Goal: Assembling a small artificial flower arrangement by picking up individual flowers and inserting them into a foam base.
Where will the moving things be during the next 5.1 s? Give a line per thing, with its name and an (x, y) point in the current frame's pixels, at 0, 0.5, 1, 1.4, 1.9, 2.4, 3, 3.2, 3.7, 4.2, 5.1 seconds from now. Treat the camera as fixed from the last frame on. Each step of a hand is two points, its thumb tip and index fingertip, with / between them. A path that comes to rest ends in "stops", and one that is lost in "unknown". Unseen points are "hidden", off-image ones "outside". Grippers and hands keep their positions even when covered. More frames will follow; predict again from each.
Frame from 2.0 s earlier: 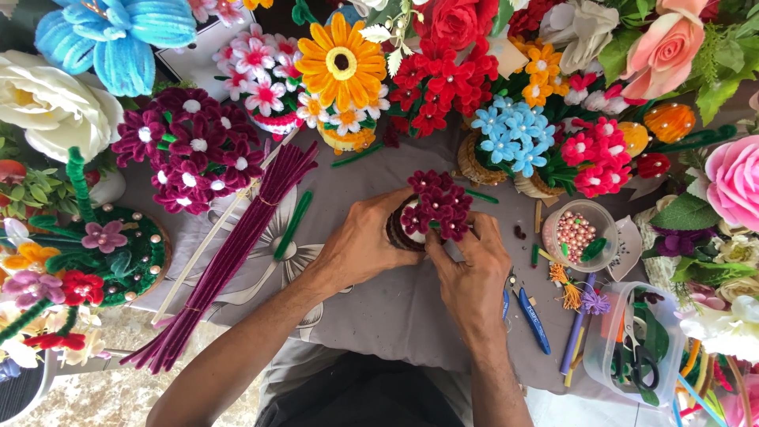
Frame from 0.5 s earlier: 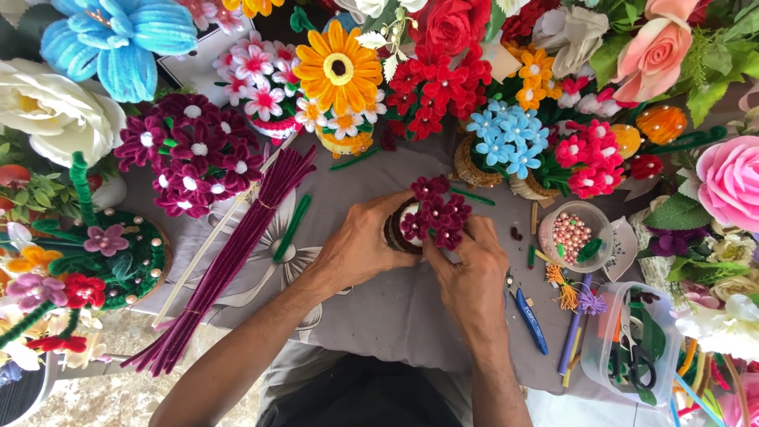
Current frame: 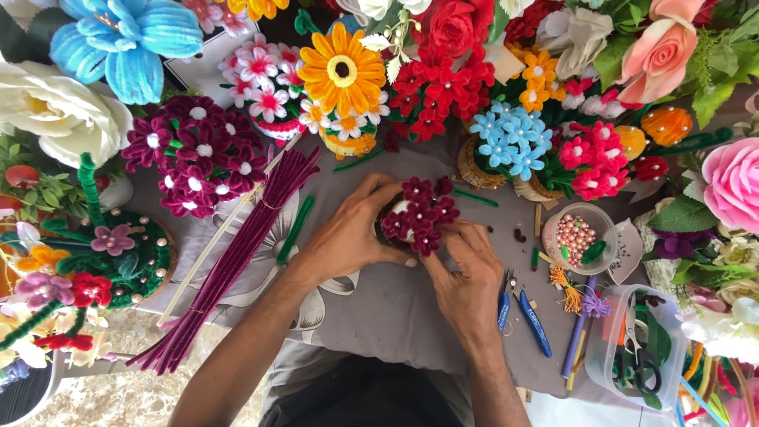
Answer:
small woven pot of maroon flowers: (414, 218) (418, 218) (414, 226) (407, 233) stops
left hand: (412, 264)/(418, 188) (412, 273)/(418, 197) (408, 274)/(415, 218) (396, 256)/(402, 221) (392, 252)/(387, 225) (388, 246)/(384, 246) (389, 247)/(391, 244) (389, 247)/(392, 245) (391, 246)/(397, 240) (392, 247)/(394, 244) (393, 247)/(394, 250)
right hand: (418, 240)/(425, 241) (410, 256)/(439, 222) (399, 260)/(434, 219) (378, 260)/(427, 234) (436, 251)/(438, 222) (418, 236)/(412, 232) (414, 240)/(418, 246) stops

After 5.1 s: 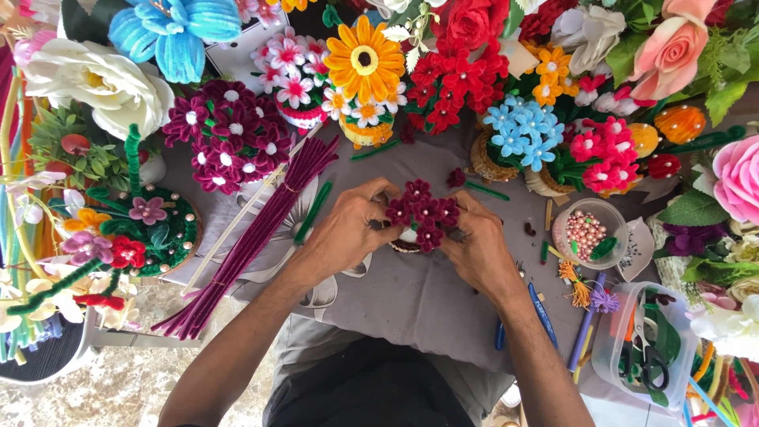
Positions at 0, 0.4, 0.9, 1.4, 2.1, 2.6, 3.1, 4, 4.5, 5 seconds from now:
left hand: (404, 229)/(404, 233) (405, 231)/(407, 231) (399, 230)/(402, 226) (402, 231)/(399, 231) (391, 201)/(405, 190) (406, 210)/(419, 202) (415, 206)/(422, 198) (416, 203)/(418, 205) (407, 209)/(412, 201) (378, 262)/(383, 178)
right hand: (423, 228)/(429, 232) (422, 226)/(428, 231) (438, 237)/(439, 232) (421, 239)/(422, 237) (430, 235)/(432, 234) (432, 236)/(433, 221) (428, 238)/(432, 215) (427, 238)/(431, 215) (433, 240)/(434, 220) (483, 202)/(485, 186)

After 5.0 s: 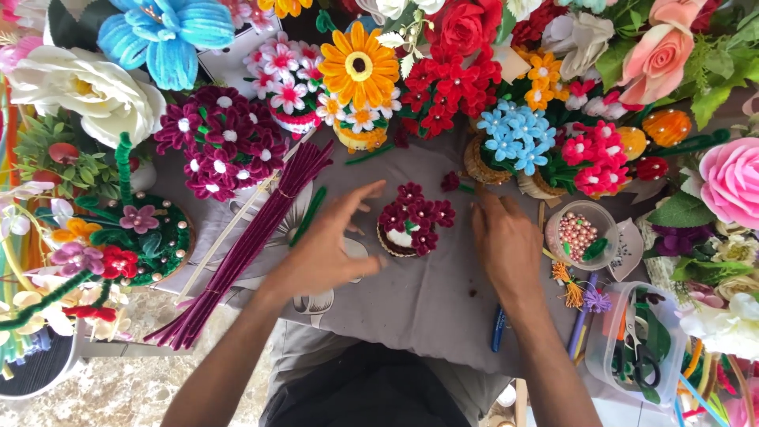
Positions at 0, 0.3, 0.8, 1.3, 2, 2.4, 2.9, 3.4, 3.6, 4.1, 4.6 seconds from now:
small woven pot of maroon flowers: (410, 223) (410, 223) (408, 221) (426, 224) (435, 216) stops
maroon flower with green stem: (468, 190) (466, 190) (475, 205) (539, 255) (470, 238) (468, 242) (471, 241) (474, 239) (469, 238) stops
left hand: (375, 267)/(380, 184) (420, 277)/(384, 184) (423, 257)/(405, 199) (436, 280)/(444, 224) (435, 267)/(447, 214) (432, 267)/(441, 217) (434, 266)/(446, 208) (434, 265)/(445, 208) (434, 264)/(445, 205) (434, 263)/(445, 207) (432, 264)/(442, 217)
right hand: (478, 205)/(479, 190) (480, 199)/(485, 195) (482, 218)/(481, 219) (500, 262)/(503, 254) (459, 237)/(469, 254) (452, 242)/(458, 240) (453, 239)/(464, 252) (454, 236)/(465, 241) (453, 237)/(460, 239) (449, 238)/(460, 243) (448, 237)/(457, 234)

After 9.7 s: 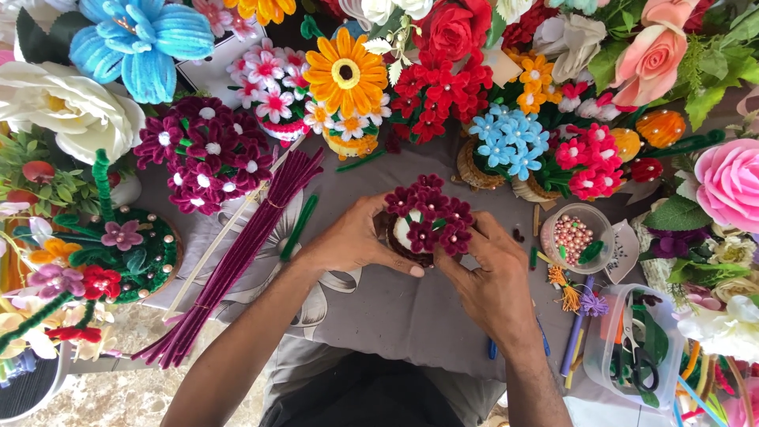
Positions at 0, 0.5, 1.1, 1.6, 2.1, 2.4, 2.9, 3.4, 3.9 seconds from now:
left hand: (421, 276)/(433, 213) (421, 278)/(433, 214) (420, 277)/(431, 211) (421, 276)/(433, 210) (422, 276)/(434, 210) (423, 276)/(433, 210) (421, 275)/(433, 209) (419, 274)/(432, 206) (417, 264)/(422, 195)
right hand: (433, 238)/(441, 244) (433, 237)/(439, 245) (430, 243)/(437, 249) (430, 243)/(441, 247) (430, 239)/(434, 242) (429, 237)/(433, 239) (426, 241)/(436, 247) (430, 247)/(437, 247) (447, 244)/(451, 229)

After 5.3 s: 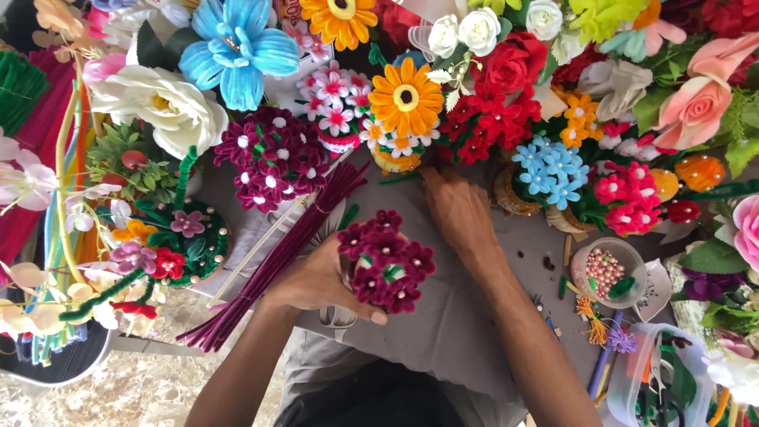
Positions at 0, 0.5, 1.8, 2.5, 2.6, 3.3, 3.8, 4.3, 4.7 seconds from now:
small woven pot of maroon flowers: (382, 263) (400, 242) (486, 251) (466, 264) (465, 263) (458, 280) (433, 278) (394, 282) (434, 259)
maroon flower with green stem: (413, 176) (432, 196) hidden hidden hidden hidden (471, 283) (471, 290) (471, 290)
left hand: (378, 321)/(402, 248) (400, 301)/(406, 223) (487, 303)/(482, 215) (471, 322)/(496, 246) (470, 320)/(494, 243) (446, 316)/(483, 239) (409, 326)/(465, 273) (395, 322)/(463, 275) (411, 308)/(463, 261)
right hand: (427, 184)/(422, 176) (446, 207)/(443, 202) (474, 291)/(492, 293) (491, 282)/(480, 272) (492, 279)/(481, 268) (483, 278)/(475, 272) (489, 276)/(477, 268) stops

